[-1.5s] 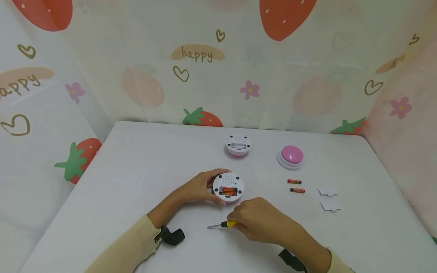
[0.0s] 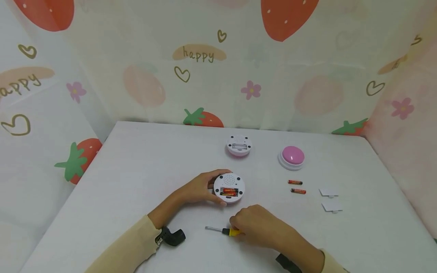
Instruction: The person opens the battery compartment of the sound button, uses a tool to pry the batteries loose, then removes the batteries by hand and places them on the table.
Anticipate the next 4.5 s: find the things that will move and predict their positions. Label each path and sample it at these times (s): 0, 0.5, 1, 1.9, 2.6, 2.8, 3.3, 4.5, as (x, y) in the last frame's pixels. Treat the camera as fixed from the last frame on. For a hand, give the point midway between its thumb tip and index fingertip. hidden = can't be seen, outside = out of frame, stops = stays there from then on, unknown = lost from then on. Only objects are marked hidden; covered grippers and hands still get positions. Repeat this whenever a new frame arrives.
orange and black battery: (230, 190) (230, 190) (230, 190) (230, 189) (230, 190) (231, 189) (250, 190) (292, 201)
right hand: (233, 229) (232, 229) (234, 209) (235, 189) (235, 188) (236, 188) (252, 190) (291, 198)

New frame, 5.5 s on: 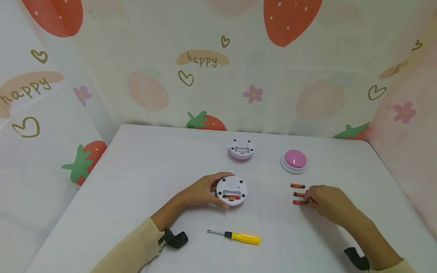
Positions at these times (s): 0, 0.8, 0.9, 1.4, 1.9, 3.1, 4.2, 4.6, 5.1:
right hand: (298, 200) (298, 199) (297, 198) (281, 196) (258, 192) (232, 194) stops

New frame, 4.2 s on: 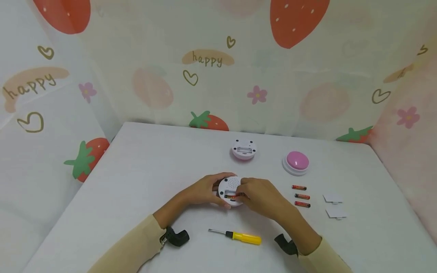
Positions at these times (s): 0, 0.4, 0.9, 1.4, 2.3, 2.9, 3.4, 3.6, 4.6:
orange and black battery: (234, 197) (233, 197) (234, 197) (238, 194) (263, 199) (285, 206) (297, 211) (299, 212) (303, 213)
right hand: (233, 194) (233, 194) (234, 195) (238, 193) (262, 199) (282, 205) (295, 208) (297, 210) (299, 211)

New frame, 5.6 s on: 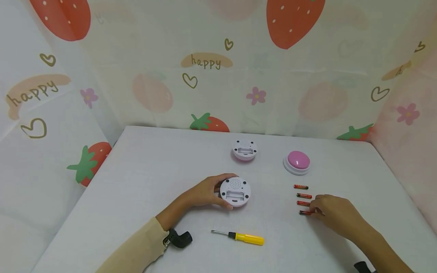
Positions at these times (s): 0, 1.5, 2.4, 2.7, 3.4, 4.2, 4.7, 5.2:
white and pink sound button with open battery compartment: (236, 193) (235, 193) (235, 193) (235, 193) (234, 193) (222, 180) (209, 159) (202, 144)
left hand: (232, 187) (232, 188) (232, 188) (232, 188) (231, 187) (219, 177) (207, 158) (200, 144)
right hand: (302, 211) (268, 199) (243, 194) (241, 192) (238, 192) (227, 179) (215, 159) (207, 145)

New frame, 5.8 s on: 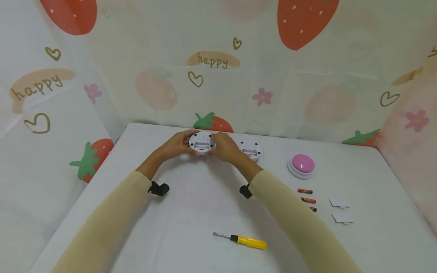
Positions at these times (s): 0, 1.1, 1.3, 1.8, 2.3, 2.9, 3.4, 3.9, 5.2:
pink and white sound button: (302, 166) (302, 166) (302, 166) (302, 166) (302, 166) (302, 166) (302, 164) (301, 166) (275, 179)
left hand: (199, 142) (197, 143) (195, 141) (207, 141) (246, 149) (278, 155) (285, 161) (288, 164) (262, 172)
right hand: (207, 146) (209, 147) (214, 145) (236, 147) (264, 151) (292, 151) (297, 160) (296, 162) (269, 173)

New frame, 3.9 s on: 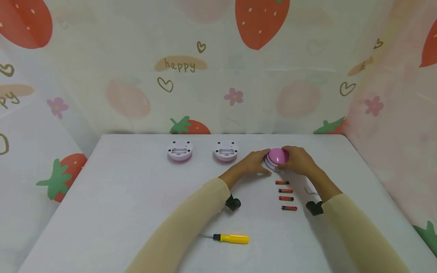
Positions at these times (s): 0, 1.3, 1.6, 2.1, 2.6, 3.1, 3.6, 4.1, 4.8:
pink and white sound button: (277, 159) (250, 174) (241, 179) (233, 187) (226, 193) (222, 193) (223, 188) (220, 196) (220, 197)
left hand: (265, 159) (238, 170) (231, 174) (224, 177) (221, 180) (217, 177) (215, 182) (214, 191) (215, 191)
right hand: (272, 157) (245, 170) (239, 174) (232, 178) (226, 181) (224, 185) (225, 183) (222, 189) (217, 196)

